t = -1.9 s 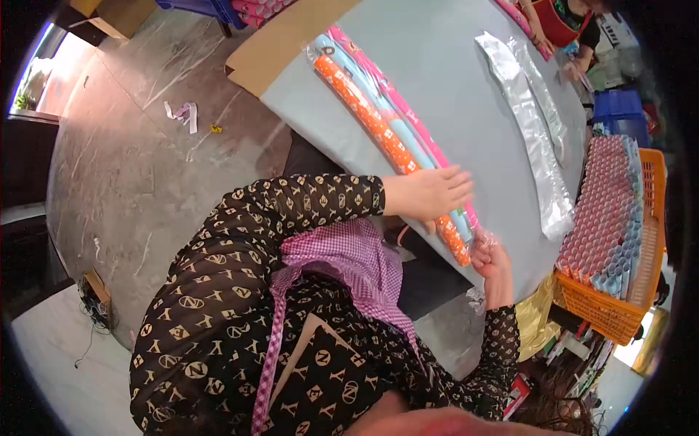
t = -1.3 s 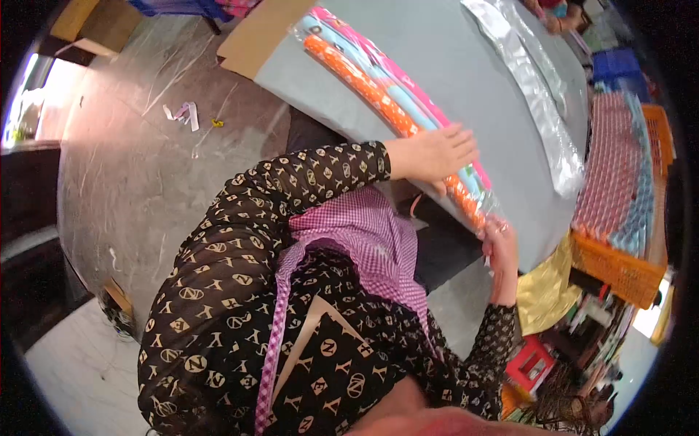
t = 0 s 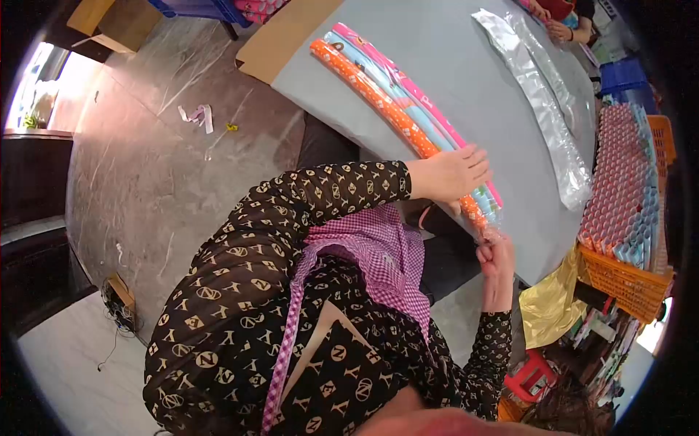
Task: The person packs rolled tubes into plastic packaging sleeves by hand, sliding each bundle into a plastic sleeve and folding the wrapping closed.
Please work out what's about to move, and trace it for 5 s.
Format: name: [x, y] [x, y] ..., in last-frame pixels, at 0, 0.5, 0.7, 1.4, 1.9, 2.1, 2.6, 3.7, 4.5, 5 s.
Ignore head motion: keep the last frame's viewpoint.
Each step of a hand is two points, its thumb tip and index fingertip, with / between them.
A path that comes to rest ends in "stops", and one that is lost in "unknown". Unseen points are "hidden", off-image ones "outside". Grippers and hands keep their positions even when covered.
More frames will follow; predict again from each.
three wrapping paper rolls in a clear plastic sleeve: [421, 112] [419, 113] [424, 125] [430, 126] [422, 113] [421, 113] [423, 125] [406, 127] [395, 138] [420, 147]
left hand: [455, 209]/[487, 172] [458, 209]/[486, 174] [457, 206]/[487, 172] [434, 160]/[463, 120] [433, 174]/[467, 131] [437, 173]/[470, 132] [437, 170]/[468, 133] [428, 188]/[460, 145] [425, 185]/[450, 146] [439, 177]/[444, 148]
right hand: [486, 229]/[484, 229] [484, 222]/[482, 224] [483, 221]/[480, 223] [491, 221]/[487, 222] [495, 216]/[492, 217] [496, 213]/[493, 212] [497, 211]/[490, 219] [498, 210]/[496, 217] [494, 214]/[484, 217] [491, 217]/[486, 216]

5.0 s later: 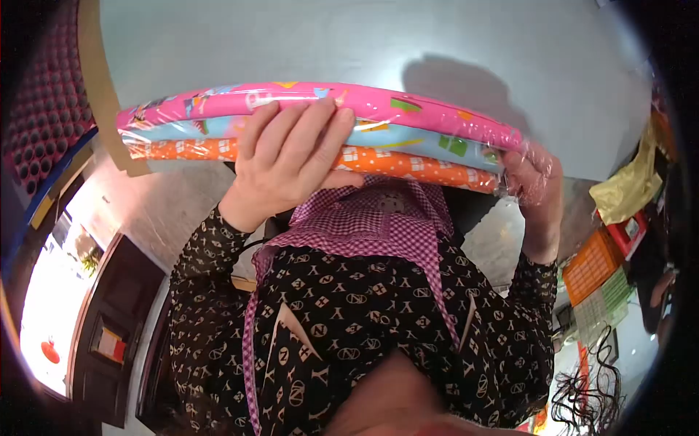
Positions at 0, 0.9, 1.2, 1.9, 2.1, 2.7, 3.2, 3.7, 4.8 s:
three wrapping paper rolls in a clear plastic sleeve: [311, 129] [293, 109] [305, 108] [295, 88] [300, 82] [279, 84] [284, 86] [284, 117] [354, 109]
left hand: [363, 173]/[345, 112] [356, 167]/[343, 107] [355, 179]/[341, 123] [213, 139]/[160, 125] [214, 138]/[159, 123] [169, 144]/[131, 141] [170, 141]/[130, 144] [162, 143]/[131, 145] [260, 126]/[222, 77]
right hand: [506, 154]/[499, 147] [527, 128]/[522, 146] [519, 128]/[510, 129] [539, 105]/[541, 116] [541, 106]/[543, 118] [538, 104]/[540, 112] [535, 102]/[542, 111] [523, 118]/[525, 118] [536, 151]/[521, 129]

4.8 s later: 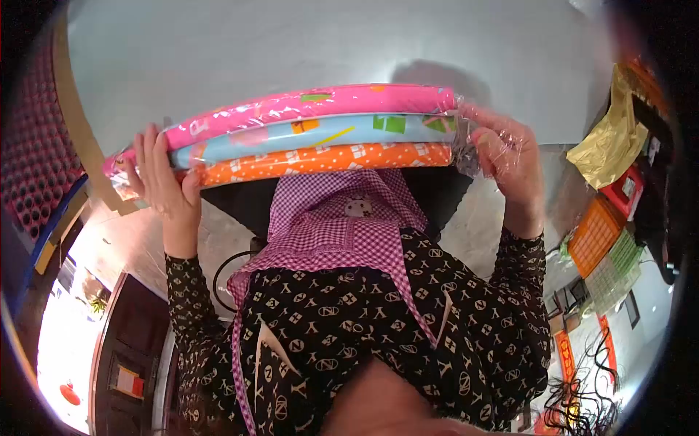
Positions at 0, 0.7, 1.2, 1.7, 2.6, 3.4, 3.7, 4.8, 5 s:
three wrapping paper rolls in a clear plastic sleeve: [262, 136] [245, 140] [252, 146] [233, 144] [214, 134] [214, 128] [221, 135] [228, 129] [219, 130]
left hand: [196, 166]/[161, 129] [198, 169]/[158, 134] [190, 160]/[157, 136] [185, 155]/[150, 134] [183, 158]/[145, 143] [185, 151]/[152, 136] [183, 149]/[150, 132] [203, 156]/[150, 126] [226, 177]/[159, 139]
right hand: [476, 129]/[459, 109] [478, 127]/[468, 117] [461, 138]/[452, 140] [453, 128]/[450, 128] [454, 119]/[462, 128] [451, 105]/[461, 116] [459, 113]/[456, 122] [449, 132]/[452, 139] [453, 134]/[456, 140]

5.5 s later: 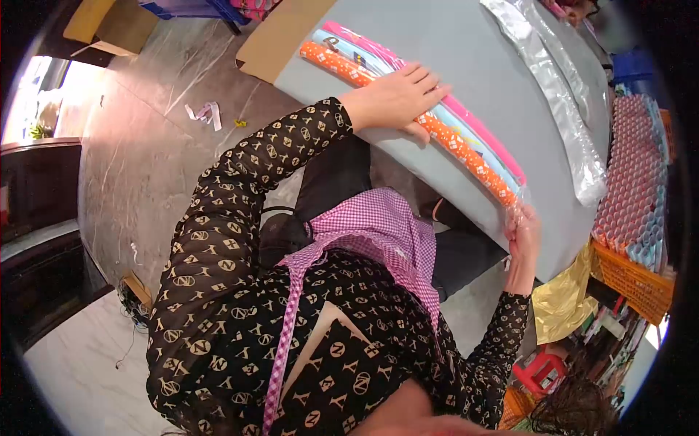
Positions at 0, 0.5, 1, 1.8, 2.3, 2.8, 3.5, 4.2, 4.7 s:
three wrapping paper rolls in a clear plastic sleeve: [431, 106] [437, 110] [444, 113] [448, 121] [451, 128] [442, 136] [438, 129] stops
left hand: [424, 139]/[447, 88] [430, 140]/[452, 93] [430, 137]/[456, 90] [426, 145]/[456, 97] [415, 101]/[420, 63] [419, 139]/[432, 119] [439, 146]/[444, 116] [437, 132]/[442, 96] [439, 125]/[443, 88]
right hand: [512, 206]/[508, 203] [514, 200]/[511, 209] [517, 204]/[511, 206] [506, 215]/[528, 182] [517, 221]/[516, 213] [463, 252]/[462, 252] [449, 250]/[446, 249] [449, 247]/[443, 251] [454, 240]/[448, 254]

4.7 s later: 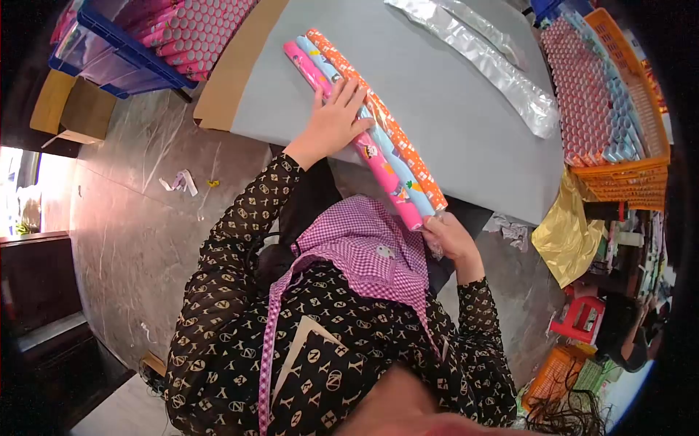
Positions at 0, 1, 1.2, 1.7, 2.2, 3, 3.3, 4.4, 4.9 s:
three wrapping paper rolls in a clear plastic sleeve: [371, 122] [386, 91] [393, 93] [403, 102] [391, 114] [382, 112] [377, 112] [357, 105] [361, 109]
left hand: [370, 120]/[362, 87] [414, 92]/[411, 65] [409, 100]/[409, 72] [405, 102]/[405, 73] unknown
right hand: [423, 217]/[424, 232] [463, 170]/[458, 142] [469, 185]/[472, 152] [512, 196]/[509, 192] [476, 189]/[484, 184] [493, 177]/[486, 173] [486, 183]/[474, 169] [463, 177]/[454, 170] [451, 172]/[446, 173]

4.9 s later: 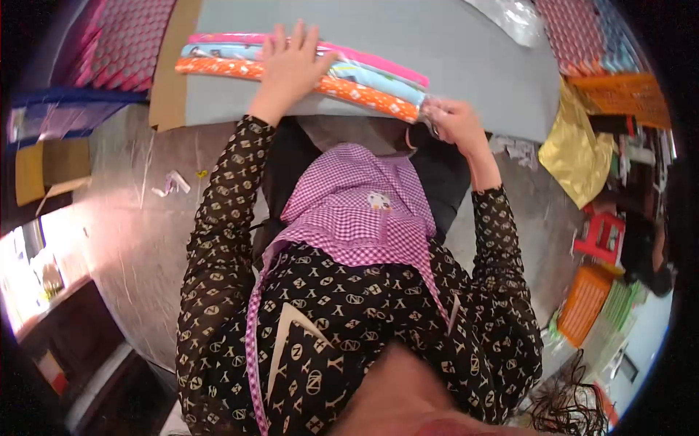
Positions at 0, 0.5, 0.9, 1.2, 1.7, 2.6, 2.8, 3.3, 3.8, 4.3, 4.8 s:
three wrapping paper rolls in a clear plastic sleeve: [306, 65] [309, 65] [314, 65] [313, 64] [311, 65] [300, 59] [296, 60] [299, 62] [299, 62] [309, 66] [323, 65]

